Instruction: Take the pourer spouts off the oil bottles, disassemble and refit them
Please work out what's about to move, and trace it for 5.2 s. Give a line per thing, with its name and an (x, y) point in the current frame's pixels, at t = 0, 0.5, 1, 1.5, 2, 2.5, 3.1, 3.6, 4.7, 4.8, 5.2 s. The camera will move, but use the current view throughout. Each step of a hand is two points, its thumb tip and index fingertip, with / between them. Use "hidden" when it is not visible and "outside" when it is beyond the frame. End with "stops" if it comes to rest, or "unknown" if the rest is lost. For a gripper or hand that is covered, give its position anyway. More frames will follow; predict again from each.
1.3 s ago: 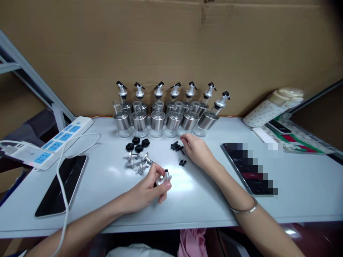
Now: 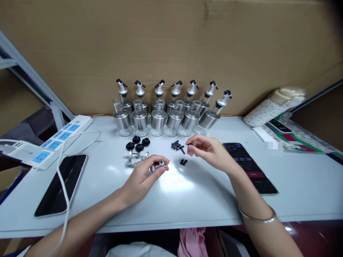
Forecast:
silver pourer spout body: (159, 166) (157, 164) (156, 161) (165, 171) (166, 160) (162, 162) (168, 168) (170, 172) (133, 142) (127, 140) (133, 159)
black ribbed spout stopper: hidden hidden hidden (159, 172) (165, 163) (170, 162) (176, 167) (179, 172) (163, 146) (160, 139) (153, 142)
left hand: (164, 166)/(168, 164) (162, 165)/(167, 162) (160, 162)/(164, 159) (168, 179)/(165, 159) (162, 167)/(164, 160) (162, 165)/(165, 156) (167, 171)/(162, 170) (166, 171)/(161, 181) (127, 145)/(131, 147) (123, 145)/(127, 143) (129, 161)/(133, 158)
right hand: (186, 146)/(186, 148) (185, 155)/(183, 159) (186, 155)/(182, 158) (169, 168)/(169, 173) (171, 158)/(177, 161) (172, 164)/(173, 161) (173, 165)/(178, 168) (178, 175)/(179, 179) (165, 148)/(163, 146) (162, 142)/(159, 140) (155, 141)/(153, 137)

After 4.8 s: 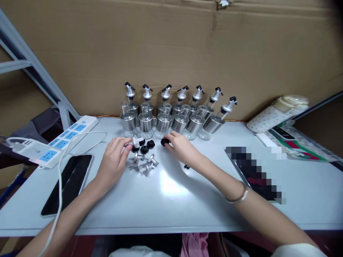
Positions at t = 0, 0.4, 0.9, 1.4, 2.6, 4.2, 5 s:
silver pourer spout body: (135, 141) (139, 160) hidden hidden hidden hidden hidden
black ribbed spout stopper: (165, 141) (158, 144) stops
pile of silver spout bodies: (143, 164) (143, 164) (143, 170) (145, 172) (140, 170) stops
glass oil bottle with steel sleeve: (212, 124) (212, 124) (212, 124) (212, 124) (224, 134) (178, 192) (192, 163)
silver pourer spout body: (228, 107) (228, 107) (228, 107) (228, 107) (255, 115) (197, 177) (280, 130)
black spout lever: (234, 99) (234, 99) (234, 99) (234, 99) (269, 104) (209, 165) (342, 119)
black ribbed spout stopper: (224, 111) (224, 111) (224, 111) (224, 111) hidden (189, 189) (255, 132)
left hand: (130, 146)/(134, 145) (135, 162)/(139, 160) (142, 165)/(146, 161) (145, 167)/(148, 160) (149, 198)/(160, 190) (184, 213)/(178, 185) (186, 194)/(178, 165)
right hand: (167, 144)/(164, 143) (161, 143)/(158, 139) (145, 180)/(145, 156) (142, 183)/(144, 156) (255, 116)/(253, 112) (204, 188)/(186, 170) (211, 141)/(260, 125)

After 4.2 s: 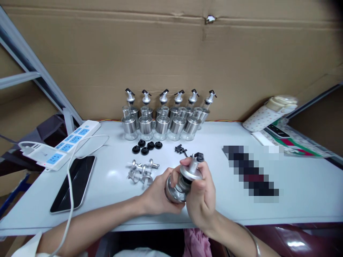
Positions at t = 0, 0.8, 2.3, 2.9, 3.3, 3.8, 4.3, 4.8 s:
glass oil bottle with steel sleeve: (177, 186) (189, 160) (207, 125) stops
silver pourer spout body: (191, 169) (256, 126) (163, 164) (170, 171) (173, 176) (173, 177) (173, 186) (174, 188)
black spout lever: (199, 156) (290, 114) (166, 155) (175, 167) (176, 171) (175, 170) (176, 179) (176, 178)
black ribbed spout stopper: (185, 181) (244, 130) (162, 170) hidden hidden hidden hidden (170, 193)
left hand: (184, 208)/(178, 182) (185, 190)/(177, 164) (170, 168)/(173, 175) (172, 172)/(172, 193) (176, 177)/(171, 196) (178, 178)/(171, 193) (187, 200)/(173, 192) (185, 200)/(173, 197)
right hand: (198, 179)/(182, 165) (203, 138)/(243, 122) (169, 174)/(169, 170) (174, 175)/(169, 160) (172, 174)/(168, 166) (173, 177)/(170, 166) (174, 191)/(178, 178) (174, 185)/(179, 178)

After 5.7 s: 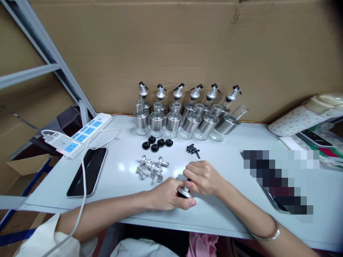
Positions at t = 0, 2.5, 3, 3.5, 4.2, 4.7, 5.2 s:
silver pourer spout body: (185, 190) (203, 168) (202, 166) (196, 170) (181, 190) (184, 192) (180, 187)
black spout lever: hidden (214, 163) (213, 160) (207, 165) (188, 187) (192, 185) (202, 143)
black ribbed spout stopper: (181, 195) (197, 171) (196, 169) (191, 174) (175, 195) (178, 196) (175, 193)
left hand: (195, 205)/(188, 200) (52, 154)/(38, 149) unknown
right hand: (187, 182)/(190, 183) (210, 165)/(208, 167) (208, 162)/(206, 165) (200, 169)/(202, 164) (187, 199)/(187, 181) (190, 187)/(193, 185) (204, 137)/(205, 143)

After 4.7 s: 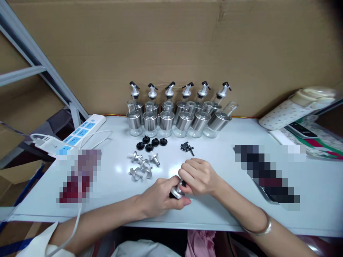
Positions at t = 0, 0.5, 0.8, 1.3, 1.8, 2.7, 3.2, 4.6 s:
silver pourer spout body: (177, 191) (174, 185) (174, 183) (174, 182) (174, 182) (172, 179) (176, 187) (176, 176)
black spout lever: (183, 183) (195, 140) (192, 143) (192, 148) stops
small black spout cap: hidden (179, 173) (178, 170) (178, 170) (178, 170) (177, 168) (194, 162) (194, 162)
black ribbed spout stopper: (172, 195) (169, 192) (169, 188) (169, 188) (169, 189) (167, 186) (170, 192) hidden
left hand: (189, 202)/(176, 194) (187, 197)/(178, 191) (186, 191)/(179, 187) (187, 191)/(179, 186) (185, 192)/(179, 187) (182, 187)/(174, 182) (183, 195)/(177, 187) (180, 178)/(177, 182)
right hand: (182, 186)/(186, 183) (197, 135)/(198, 141) (197, 143)/(196, 146) (191, 149)/(194, 151) (192, 149)/(193, 151) (177, 166)/(180, 177) (198, 149)/(195, 151) (178, 173)/(179, 174)

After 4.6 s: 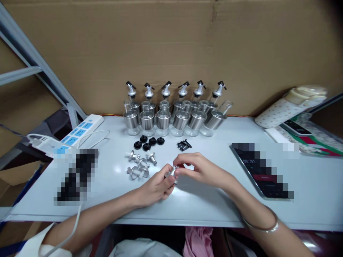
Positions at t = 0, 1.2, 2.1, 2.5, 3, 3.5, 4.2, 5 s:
silver pourer spout body: (171, 173) (173, 169) (169, 168) (185, 195) (178, 189) (166, 183) (152, 176) (152, 176)
black ribbed spout stopper: hidden (180, 168) (176, 170) (184, 143) (155, 147) stops
steel-sleeved oil bottle with spout: (211, 106) (211, 106) (211, 106) (211, 106) (211, 106) (211, 106) (211, 106) (277, 54)
left hand: (175, 175)/(174, 180) (171, 169)/(166, 176) (171, 158)/(157, 174) (179, 194)/(175, 188) (172, 194)/(170, 187) (174, 183)/(168, 178) (182, 208)/(174, 207) (181, 205)/(174, 206)
right hand: (174, 171)/(175, 172) (176, 168)/(180, 174) (178, 173)/(174, 171) (187, 143)/(186, 145) (158, 147)/(154, 146) (170, 140)/(171, 141) (227, 97)/(237, 92) (298, 22)/(317, 15)

